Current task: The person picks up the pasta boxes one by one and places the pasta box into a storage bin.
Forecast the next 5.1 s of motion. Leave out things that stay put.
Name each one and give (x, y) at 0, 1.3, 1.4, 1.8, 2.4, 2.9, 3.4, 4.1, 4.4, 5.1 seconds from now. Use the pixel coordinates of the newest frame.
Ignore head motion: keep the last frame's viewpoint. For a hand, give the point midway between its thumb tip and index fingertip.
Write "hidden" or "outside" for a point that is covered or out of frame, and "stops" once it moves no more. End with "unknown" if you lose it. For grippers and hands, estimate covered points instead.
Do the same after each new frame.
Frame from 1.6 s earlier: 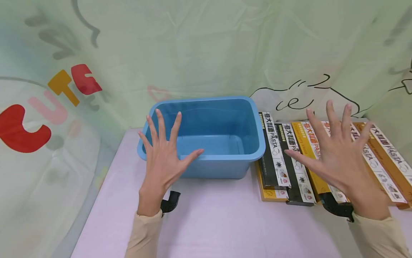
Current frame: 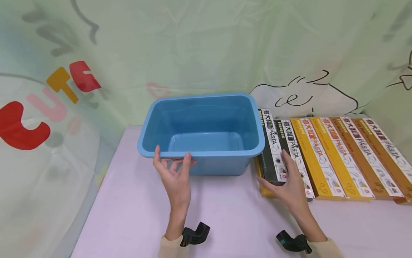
black pasta box: (272, 145) (272, 145) (272, 145) (282, 140) (270, 117) (221, 113) (210, 122) (204, 139) (204, 140) (205, 143)
right hand: (282, 164) (283, 164) (284, 164) (300, 164) (304, 149) (258, 129) (243, 128) (231, 137) (229, 139) (228, 143)

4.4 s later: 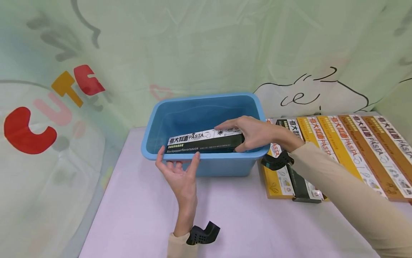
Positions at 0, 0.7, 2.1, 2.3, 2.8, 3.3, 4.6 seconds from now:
black pasta box: (207, 141) (209, 144) (210, 150) stops
right hand: (233, 139) (232, 144) (234, 138) (243, 136) (287, 131) (291, 162) (284, 183)

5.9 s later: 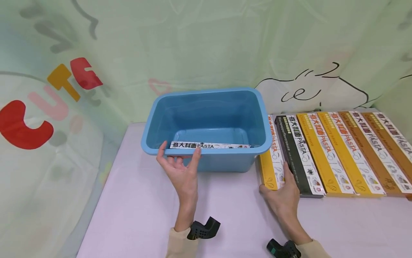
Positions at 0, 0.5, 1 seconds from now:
yellow pasta box: (272, 152) (275, 152) (302, 133)
right hand: (285, 174) (288, 173) (324, 163)

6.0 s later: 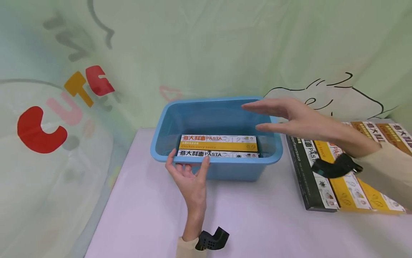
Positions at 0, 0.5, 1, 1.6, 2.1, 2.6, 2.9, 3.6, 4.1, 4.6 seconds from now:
black pasta box: (311, 166) (311, 166) (311, 166) (311, 166) (309, 165) (306, 162) (303, 161) (305, 164) (318, 139) (247, 110)
right hand: (261, 119) (321, 153) (337, 181) (332, 192) (324, 190) (318, 187) (316, 183) (325, 187) (342, 175) (286, 132)

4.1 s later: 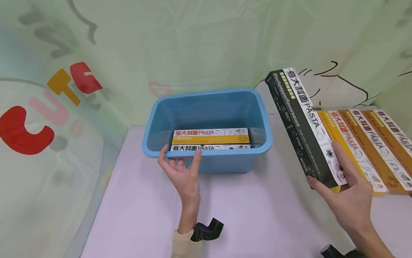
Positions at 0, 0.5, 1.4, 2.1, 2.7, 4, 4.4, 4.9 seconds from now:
black pasta box: (305, 128) (236, 101) (213, 135) (207, 139) (207, 140) (211, 145) stops
right hand: (330, 162) (274, 122) (241, 132) (236, 135) (236, 138) (290, 121) (329, 155) (364, 181)

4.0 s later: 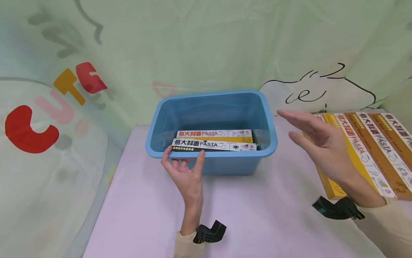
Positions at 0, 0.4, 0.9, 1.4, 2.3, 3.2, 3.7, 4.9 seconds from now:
yellow pasta box: (332, 183) (332, 183) (332, 183) (332, 183) (332, 156) (323, 150) (323, 150) (264, 106)
right hand: (296, 123) (336, 158) (371, 186) (362, 188) (345, 181) (337, 174) (344, 173) (304, 123)

